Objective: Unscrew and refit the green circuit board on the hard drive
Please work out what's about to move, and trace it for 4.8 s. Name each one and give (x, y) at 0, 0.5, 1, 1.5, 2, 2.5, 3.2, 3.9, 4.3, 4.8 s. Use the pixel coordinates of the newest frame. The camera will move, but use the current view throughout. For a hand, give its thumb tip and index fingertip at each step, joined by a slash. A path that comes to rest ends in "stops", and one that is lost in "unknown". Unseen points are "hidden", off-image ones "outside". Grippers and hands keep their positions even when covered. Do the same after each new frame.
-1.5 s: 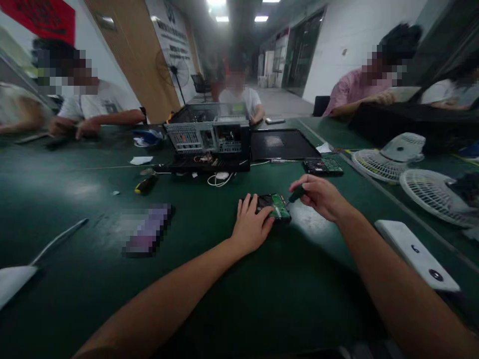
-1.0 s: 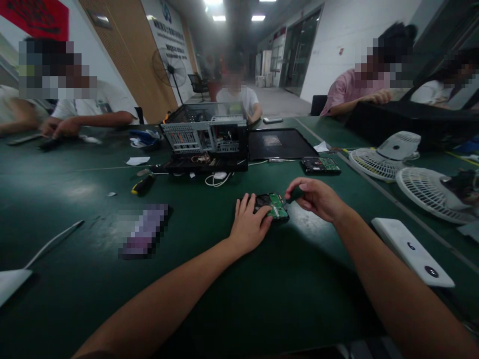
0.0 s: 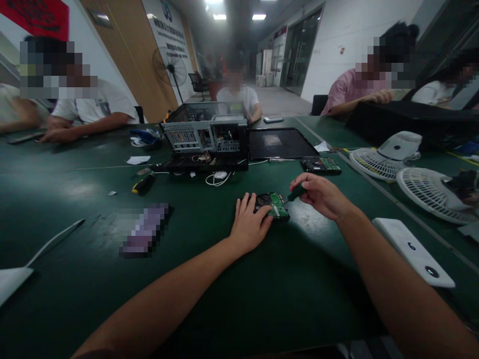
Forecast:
right hand: (300, 184)/(296, 183) (298, 186)/(288, 184) (297, 179)/(294, 181) (301, 182)/(299, 183) (295, 188)/(289, 189) (300, 182)/(295, 184) (296, 188)/(291, 189) (301, 182)/(300, 183) (302, 183)/(292, 185) (300, 192)/(293, 194)

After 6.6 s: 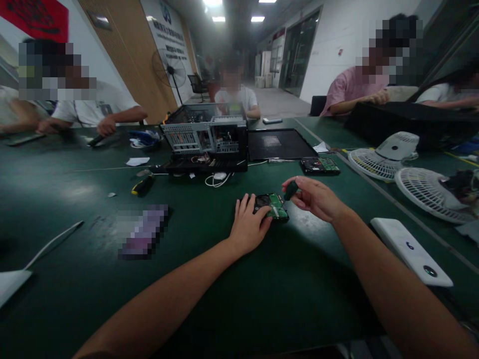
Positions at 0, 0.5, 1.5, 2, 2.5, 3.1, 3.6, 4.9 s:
right hand: (295, 179)/(285, 184) (289, 189)/(287, 187) (295, 179)/(292, 191) (295, 176)/(284, 185) (294, 180)/(287, 182) (296, 180)/(294, 185) (293, 181)/(289, 189) (297, 176)/(291, 183)

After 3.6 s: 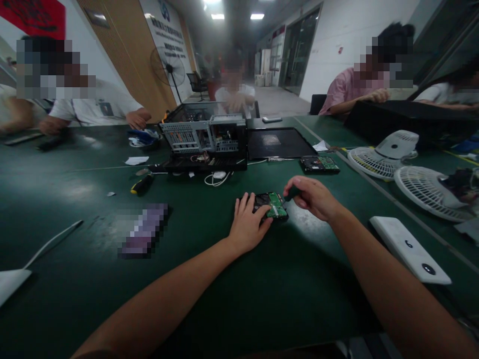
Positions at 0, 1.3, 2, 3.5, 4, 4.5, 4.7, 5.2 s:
right hand: (293, 180)/(289, 188) (297, 175)/(291, 182) (297, 177)/(292, 184) (300, 174)/(289, 180) (298, 176)/(287, 179) (301, 175)/(288, 181) (300, 176)/(287, 181) (296, 178)/(287, 179)

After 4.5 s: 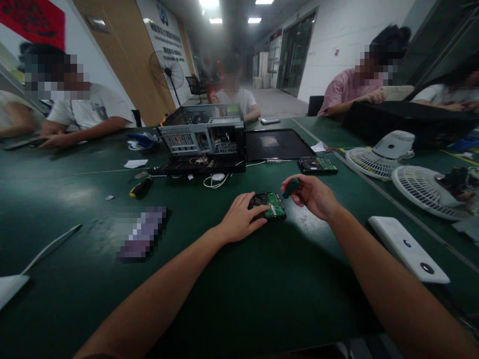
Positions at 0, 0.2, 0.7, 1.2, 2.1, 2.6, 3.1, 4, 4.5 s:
right hand: (299, 176)/(286, 182) (298, 177)/(285, 182) (294, 179)/(285, 180) (297, 182)/(289, 181) (295, 178)/(286, 182) (291, 185)/(289, 185) (296, 183)/(287, 189) (291, 185)/(288, 183) (294, 179)/(283, 184)

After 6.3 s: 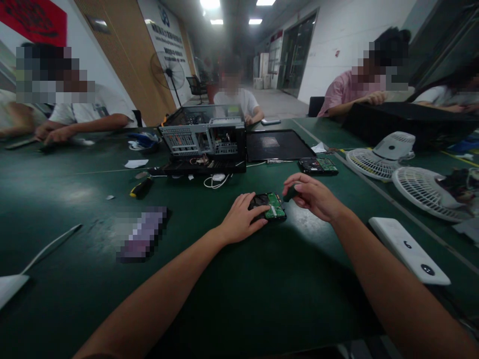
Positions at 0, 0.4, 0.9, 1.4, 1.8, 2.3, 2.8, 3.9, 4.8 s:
right hand: (294, 187)/(289, 183) (294, 183)/(289, 184) (297, 176)/(289, 178) (294, 182)/(286, 185) stops

